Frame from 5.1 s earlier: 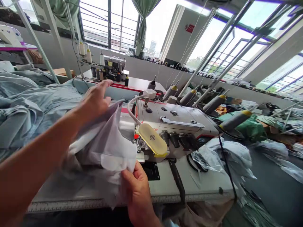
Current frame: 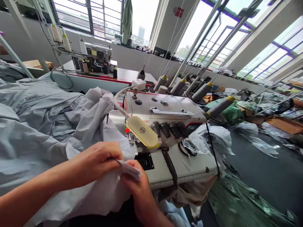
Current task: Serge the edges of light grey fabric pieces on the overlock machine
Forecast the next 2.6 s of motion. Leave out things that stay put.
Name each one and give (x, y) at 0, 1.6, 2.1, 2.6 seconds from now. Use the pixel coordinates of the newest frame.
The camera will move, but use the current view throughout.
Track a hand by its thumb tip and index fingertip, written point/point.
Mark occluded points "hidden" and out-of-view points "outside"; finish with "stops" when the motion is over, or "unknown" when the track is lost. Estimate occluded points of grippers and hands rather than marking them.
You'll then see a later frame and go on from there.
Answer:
light grey fabric piece: (102, 183) (106, 171) (108, 175) (114, 173)
right hand: (121, 177)/(123, 170) (121, 171)/(122, 177) (123, 170)/(122, 175) (122, 173)/(125, 179)

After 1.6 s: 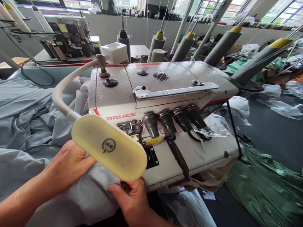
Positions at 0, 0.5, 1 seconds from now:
light grey fabric piece: (88, 192) (89, 199) (97, 195)

